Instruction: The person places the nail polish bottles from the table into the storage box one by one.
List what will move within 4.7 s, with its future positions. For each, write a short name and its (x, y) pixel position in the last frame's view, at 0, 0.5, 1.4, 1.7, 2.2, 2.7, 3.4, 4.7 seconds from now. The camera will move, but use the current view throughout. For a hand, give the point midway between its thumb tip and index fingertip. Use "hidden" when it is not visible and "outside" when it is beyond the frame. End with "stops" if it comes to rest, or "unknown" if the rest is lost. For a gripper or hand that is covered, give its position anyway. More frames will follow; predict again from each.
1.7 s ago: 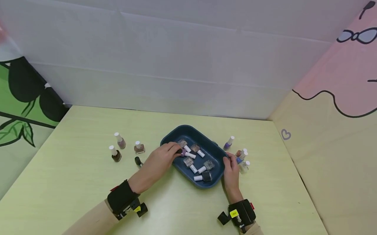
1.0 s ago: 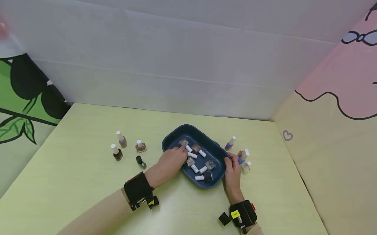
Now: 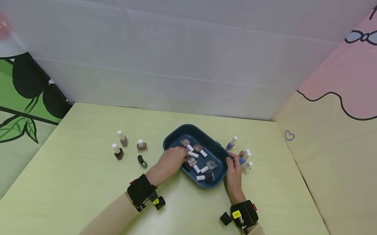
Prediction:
green nail polish with black cap: (142, 161) (142, 161) (142, 161) (142, 161) (142, 161) (142, 160) (141, 161) (167, 150)
left hand: (182, 159) (182, 155) (159, 158) (145, 154) (139, 156) (138, 158) (138, 159) (165, 151)

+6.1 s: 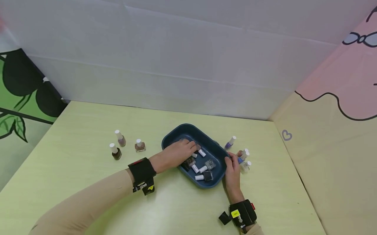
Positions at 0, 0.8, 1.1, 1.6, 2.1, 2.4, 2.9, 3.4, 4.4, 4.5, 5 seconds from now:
green nail polish with black cap: hidden (191, 160) (194, 158) (190, 152) stops
square pinkish-brown nail polish with white cap: (140, 146) (140, 146) (140, 146) (140, 146) (140, 146) (140, 146) (140, 146) (139, 144) (140, 143) (141, 141) (152, 130)
left hand: (188, 150) (188, 157) (188, 155) (188, 152) (174, 145) (161, 142) (141, 138) (138, 140) (140, 140) (141, 139) (152, 129)

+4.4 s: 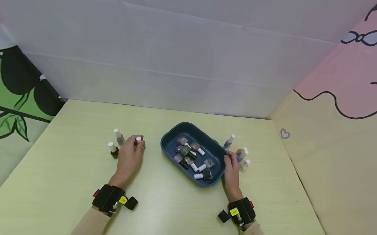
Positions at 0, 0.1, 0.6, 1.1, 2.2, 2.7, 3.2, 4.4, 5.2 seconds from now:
square pinkish-brown nail polish with white cap: (138, 142) (139, 140) (150, 130) (183, 142) hidden hidden hidden (200, 159) (200, 159)
left hand: (138, 139) (139, 138) (151, 128) (179, 140) (198, 164) (199, 165) (200, 164) (165, 132) (164, 135)

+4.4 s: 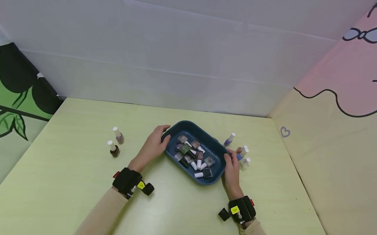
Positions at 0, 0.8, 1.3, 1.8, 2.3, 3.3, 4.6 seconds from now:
violet nail polish with white cap: (229, 140) (229, 140) (229, 140) (229, 140) (229, 140) (229, 140) (191, 137)
right hand: (220, 151) (221, 151) (221, 151) (226, 140) (226, 136) (226, 135) (188, 132)

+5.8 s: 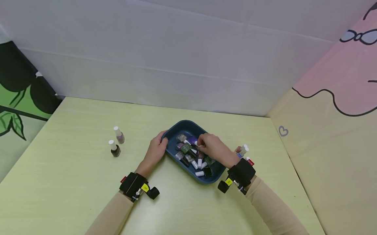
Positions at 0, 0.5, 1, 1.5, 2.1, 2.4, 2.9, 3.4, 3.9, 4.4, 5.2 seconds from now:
dark nail polish with black cap: hidden hidden hidden hidden hidden (218, 138) (218, 138) (218, 137) (217, 137) (218, 132) (211, 135)
right hand: (193, 147) (192, 147) (196, 139) (208, 133) (211, 138) (210, 139) (208, 141) (207, 138) (208, 138) (211, 133) (203, 136)

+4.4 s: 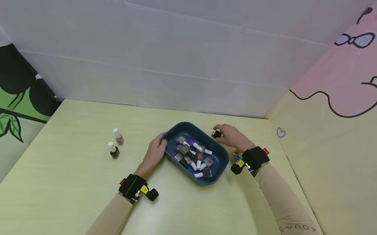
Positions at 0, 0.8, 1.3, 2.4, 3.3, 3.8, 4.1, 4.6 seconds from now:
dark nail polish with black cap: (217, 134) (209, 136) (200, 148) (191, 166) stops
right hand: (209, 134) (202, 137) (193, 149) (185, 167) (185, 167) (189, 162) (201, 155) (227, 145)

